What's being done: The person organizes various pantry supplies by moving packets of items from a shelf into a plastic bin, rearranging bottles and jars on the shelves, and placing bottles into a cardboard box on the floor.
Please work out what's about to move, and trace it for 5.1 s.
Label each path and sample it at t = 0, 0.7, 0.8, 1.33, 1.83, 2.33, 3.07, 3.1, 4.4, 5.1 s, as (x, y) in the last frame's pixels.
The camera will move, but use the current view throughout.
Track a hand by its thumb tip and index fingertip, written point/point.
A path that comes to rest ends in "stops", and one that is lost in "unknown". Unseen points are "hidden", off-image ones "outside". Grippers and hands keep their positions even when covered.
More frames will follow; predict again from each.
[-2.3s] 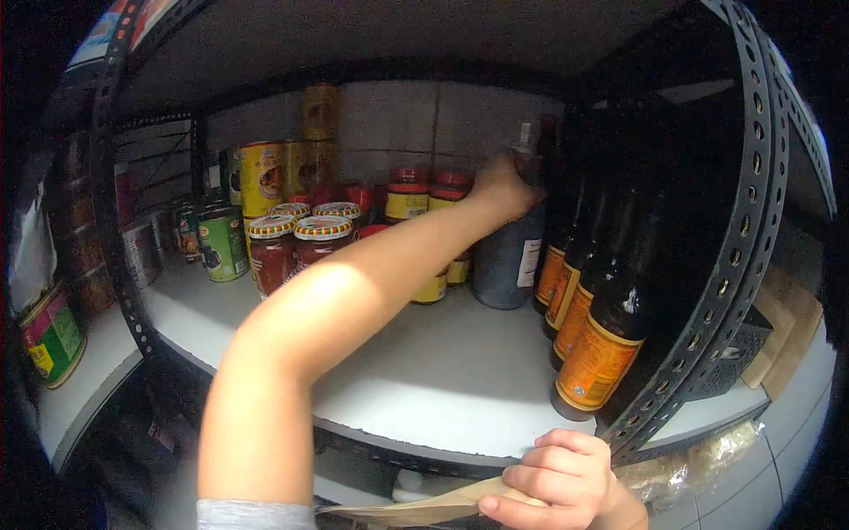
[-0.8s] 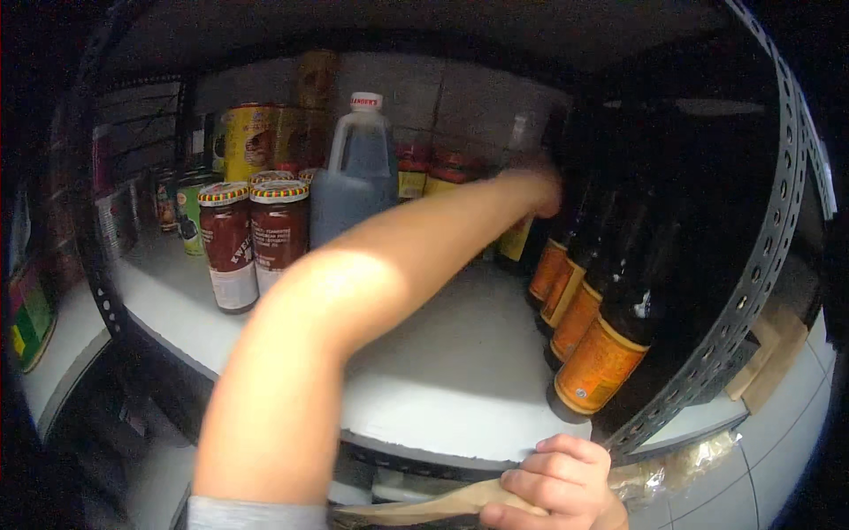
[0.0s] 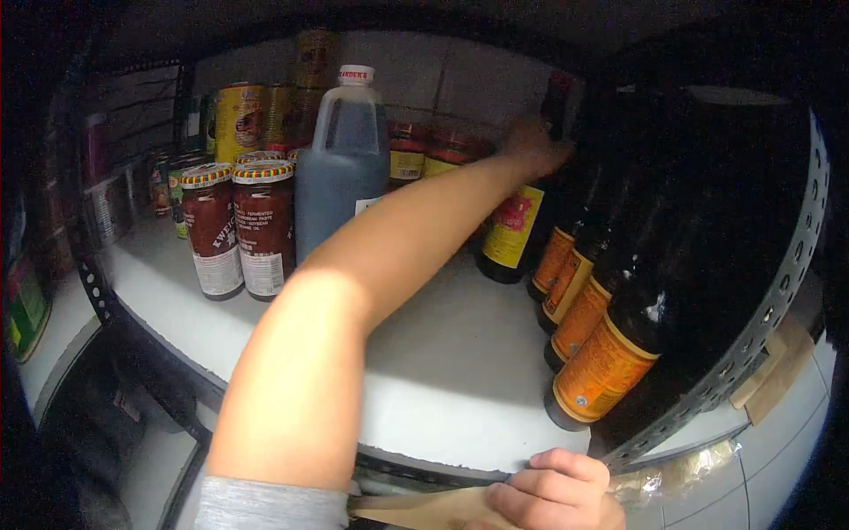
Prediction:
dark glass bottle with yellow-pink label and red cap: (523, 196) (372, 227) (342, 221) (331, 211) (335, 187) stops
brown paper envelope: (431, 509) outside outside (362, 519) (440, 502) outside (149, 489) stops
left hand: (566, 144)/(537, 117) (475, 82)/(437, 73) (421, 82)/(390, 72) (363, 77)/(311, 47) outside/(333, 502) outside/(218, 528) (177, 491)/(207, 504) (191, 496)/(220, 512) outside outside
right hand: (479, 511)/(473, 521) (487, 508)/(489, 514) (487, 509)/(487, 514) (485, 499)/(477, 507) (510, 515)/(517, 490) outside/(431, 524) outside outside outside outside

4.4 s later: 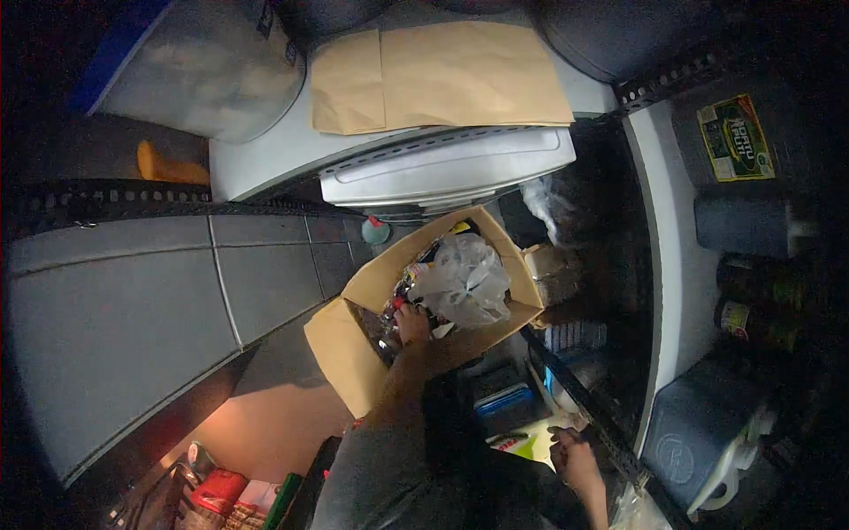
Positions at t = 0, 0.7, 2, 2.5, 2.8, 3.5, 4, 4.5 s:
left hand: (420, 314)/(415, 310) (443, 325)/(438, 319) unknown
right hand: (555, 448)/(552, 429) (527, 426)/(521, 400) unknown

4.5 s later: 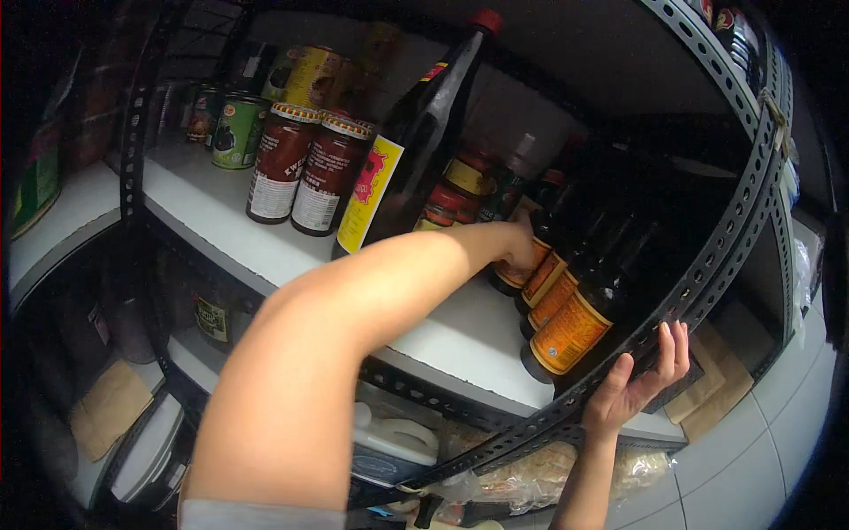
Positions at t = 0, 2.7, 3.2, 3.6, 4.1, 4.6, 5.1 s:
dark glass bottle with yellow-pink label and red cap: hidden (261, 516) outside outside outside outside outside
dark glass bottle with yellow-pink label and red cap: hidden (164, 474) (164, 474) (164, 474) (187, 482) (203, 487) (214, 490)
translucent white plastic bag: hidden (260, 483) (232, 504) (232, 504) (232, 504) (221, 506) (222, 498)
left hand: (528, 265)/(529, 215) (280, 502)/(278, 493) outside outside outside (235, 502)/(223, 490) (237, 507)/(229, 503)

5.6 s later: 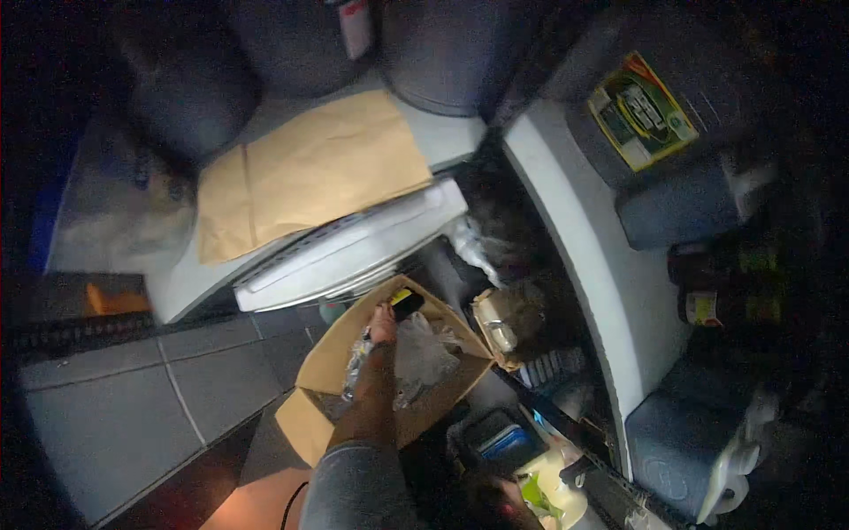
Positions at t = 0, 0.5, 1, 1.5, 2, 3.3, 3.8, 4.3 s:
dark glass bottle with yellow-pink label and red cap: (488, 496) (489, 494) (495, 502) (500, 509) (515, 509) hidden hidden hidden
dark glass bottle with yellow-pink label and red cap: (397, 310) (399, 305) (407, 359) (410, 368) (368, 369) (314, 512) (282, 526) (335, 507)
left hand: (386, 312)/(384, 295) (393, 302)/(391, 282) (413, 353)/(419, 339) (394, 374)/(408, 344) (378, 387)/(361, 346) (309, 436)/(381, 374) (302, 442)/(376, 388) (353, 404)/(429, 369)
right hand: (477, 489)/(469, 482) (474, 493)/(468, 484) (481, 497)/(476, 486) (488, 505)/(487, 497) (492, 518)/(500, 511) unknown

